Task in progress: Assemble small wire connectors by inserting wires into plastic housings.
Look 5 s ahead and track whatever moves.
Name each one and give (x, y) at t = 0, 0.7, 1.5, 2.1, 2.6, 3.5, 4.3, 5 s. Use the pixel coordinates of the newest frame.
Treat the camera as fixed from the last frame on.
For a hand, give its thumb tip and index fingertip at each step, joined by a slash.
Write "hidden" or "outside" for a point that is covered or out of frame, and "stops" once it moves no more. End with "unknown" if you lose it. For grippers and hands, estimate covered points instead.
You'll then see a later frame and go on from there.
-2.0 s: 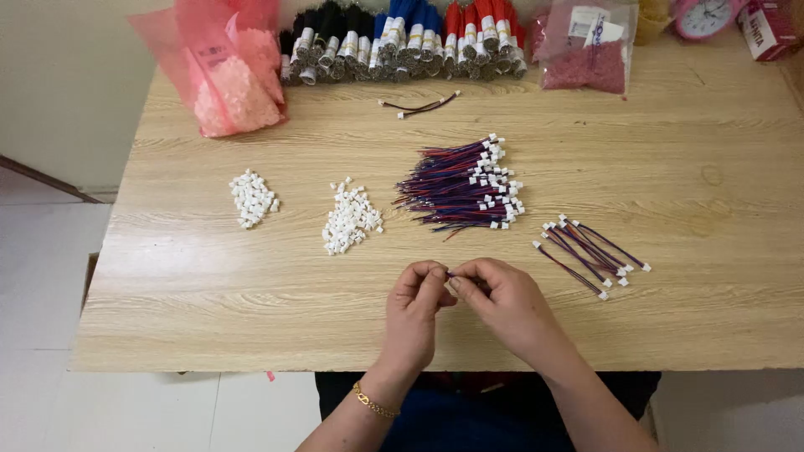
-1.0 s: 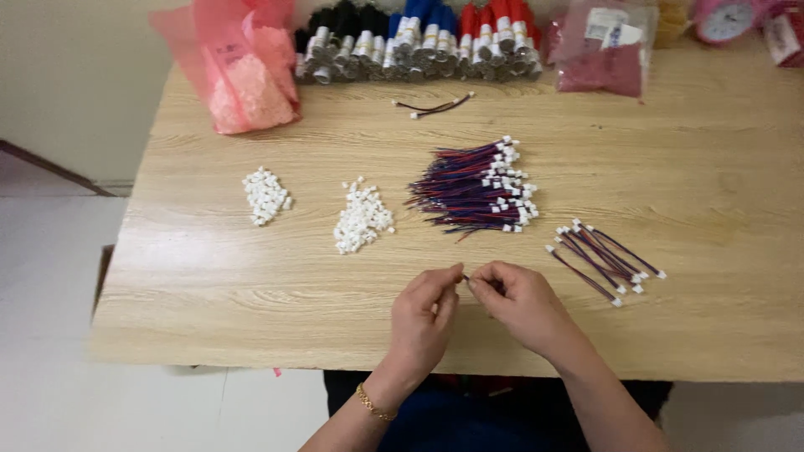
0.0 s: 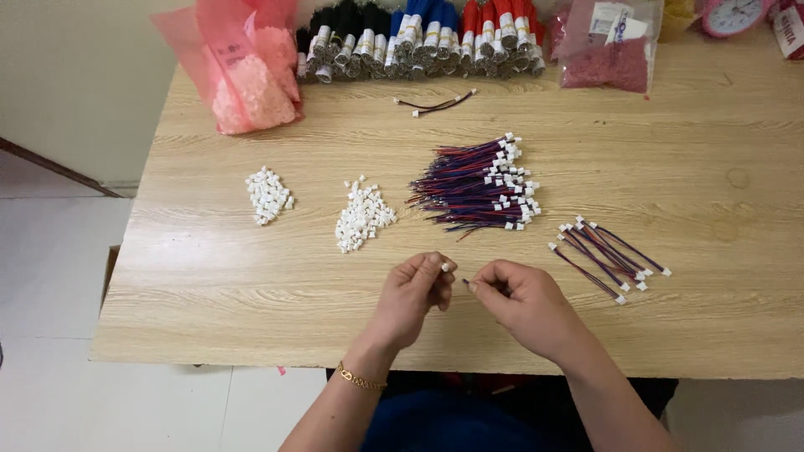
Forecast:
white plastic housing: (445, 266) (458, 274) (460, 277) (462, 278) stops
left hand: (437, 255)/(452, 268) (450, 261)/(462, 277) (452, 262)/(466, 278) (455, 262)/(469, 279) (455, 264)/(469, 277) (456, 270)/(463, 270) (456, 278)/(463, 270) (455, 280)/(462, 274)
right hand: (479, 289)/(474, 291) (478, 284)/(476, 291) (482, 286)/(483, 293) (483, 288)/(485, 295) (482, 290)/(485, 297) (481, 288)/(488, 293) (488, 291)/(492, 291) (481, 295)/(487, 297)

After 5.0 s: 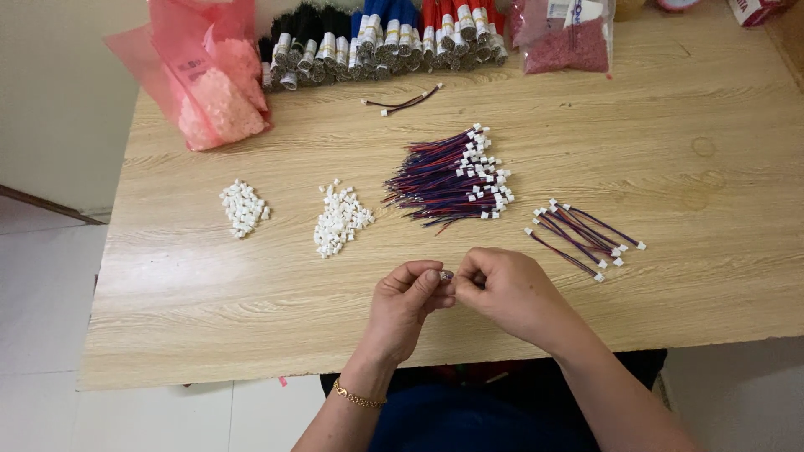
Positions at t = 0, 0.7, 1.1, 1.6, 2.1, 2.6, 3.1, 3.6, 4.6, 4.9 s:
red and blue wire lead: (452, 276) (452, 272) (451, 276) (451, 277) (503, 249) (572, 248) stops
white plastic housing: (443, 275) (444, 270) (447, 272) (446, 277) (494, 249) hidden hidden hidden hidden hidden
red and blue wire lead: hidden hidden hidden hidden hidden hidden hidden (447, 211) (467, 223) (476, 246)
left hand: (433, 273)/(440, 267) (435, 271)/(439, 264) (440, 274)/(443, 265) (441, 277)/(445, 270) (427, 254)/(425, 237) (428, 249)/(429, 241) (438, 261)/(442, 253) (437, 266)/(441, 259) (468, 238)/(456, 198) (476, 250)/(484, 244)
right hand: (457, 286)/(463, 288) (462, 275)/(459, 282) (461, 280)/(462, 283) (460, 280)/(461, 283) (504, 252)/(507, 252) (483, 228)/(491, 214) (471, 207)/(475, 195) (462, 203)/(472, 195) (483, 231)/(479, 218) (484, 248)/(480, 238)

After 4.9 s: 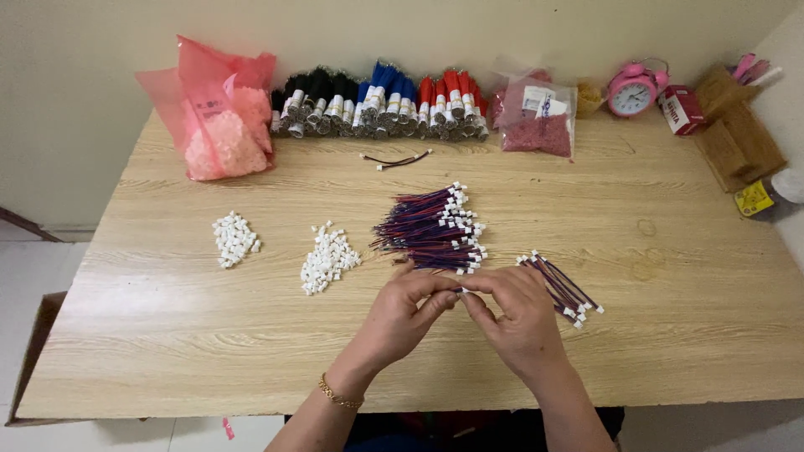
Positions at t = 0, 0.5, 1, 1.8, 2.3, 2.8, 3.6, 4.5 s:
red and blue wire lead: (457, 291) (457, 301) (452, 306) (433, 307) (434, 305) (428, 310) (434, 302) (424, 312)
left hand: (457, 295)/(464, 290) (448, 301)/(451, 313) (416, 311)/(418, 323) (419, 306)/(423, 306) (422, 309)/(425, 311) (419, 307)/(423, 307) (416, 309)/(417, 298) (417, 310)/(418, 312)
right hand: (464, 293)/(462, 284) (467, 304)/(470, 295) (476, 298)/(476, 277) (444, 314)/(443, 318) (443, 309)/(441, 298) (437, 311)/(436, 313) (442, 308)/(439, 307) (434, 318)/(431, 317)

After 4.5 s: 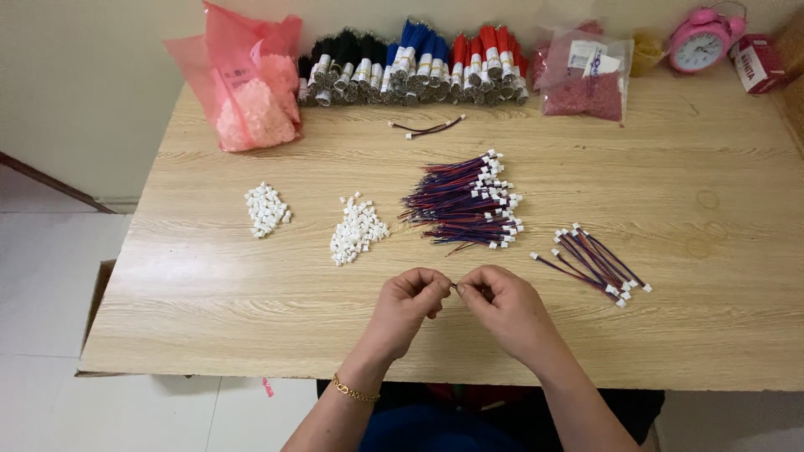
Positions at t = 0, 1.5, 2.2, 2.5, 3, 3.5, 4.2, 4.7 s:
red and blue wire lead: (455, 285) (463, 276) (470, 279) (468, 284) (467, 293) (462, 299) stops
left hand: (447, 282)/(448, 285) (387, 232)/(391, 231) (389, 235)/(386, 233) (418, 255)/(419, 250) (442, 289)/(446, 278) (443, 292)/(454, 283) stops
right hand: (466, 291)/(462, 290) (475, 286)/(472, 287) (479, 289)/(476, 290) (473, 292)/(472, 294) (474, 301)/(469, 304) stops

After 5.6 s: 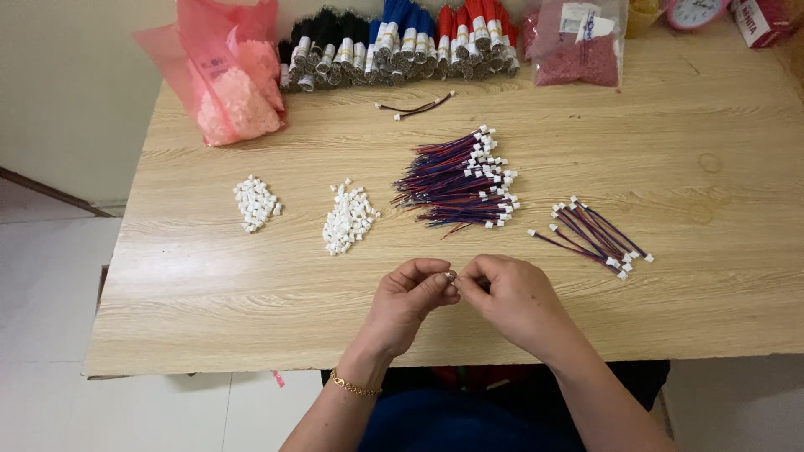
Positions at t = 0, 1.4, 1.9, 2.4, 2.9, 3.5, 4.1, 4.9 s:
red and blue wire lead: (456, 280) (460, 276) (550, 237) (578, 251) stops
white plastic housing: (450, 275) (449, 277) (538, 237) hidden hidden hidden hidden hidden
red and blue wire lead: hidden hidden hidden (461, 221) (469, 228) (483, 264) (484, 257) (476, 260)
left hand: (444, 278)/(447, 267) (445, 280)/(447, 271) (446, 241)/(442, 226) (441, 227)/(435, 223) (426, 208)/(420, 197) (472, 258)/(484, 260) (441, 266)/(446, 267) (453, 263)/(453, 271)
right hand: (461, 283)/(465, 288) (461, 279)/(461, 287) (547, 241)/(554, 238) (482, 228)/(490, 220) (495, 231)/(496, 224) (486, 267)/(490, 258) (516, 255)/(526, 239) (496, 253)/(496, 241)

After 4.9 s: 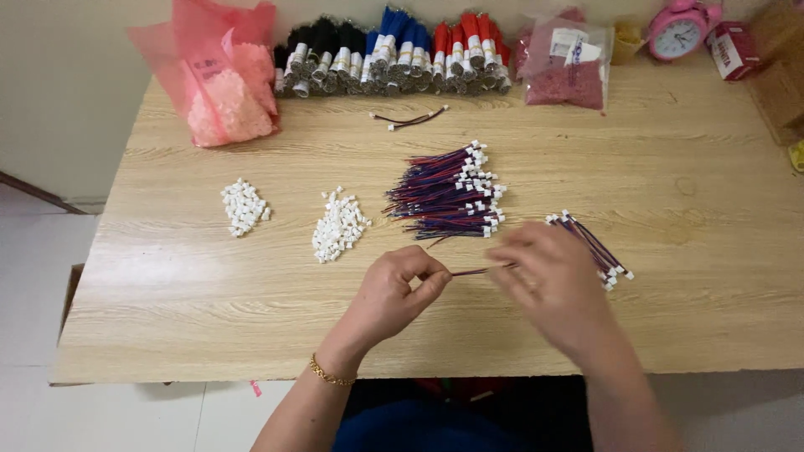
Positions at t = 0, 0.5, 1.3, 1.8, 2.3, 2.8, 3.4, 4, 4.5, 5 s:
red and blue wire lead: (470, 272) (457, 274) (452, 272) (454, 267) (451, 268) (447, 274) (443, 271) stops
left hand: (447, 275)/(447, 282) (427, 257)/(442, 266) (442, 272)/(442, 270) (429, 267)/(434, 264) (434, 269)/(439, 272) (435, 269)/(441, 270) (432, 267)/(435, 271) (416, 269)/(421, 260) (423, 276)/(433, 260) (374, 229)/(373, 222)
right hand: (490, 267)/(490, 254) (471, 278)/(466, 277) (460, 273)/(454, 271) (463, 272)/(460, 271) (461, 273)/(456, 274) (458, 279)/(455, 281) (451, 275)/(448, 276) (447, 272)/(441, 275) (446, 273)/(444, 278) (453, 275)/(448, 279)

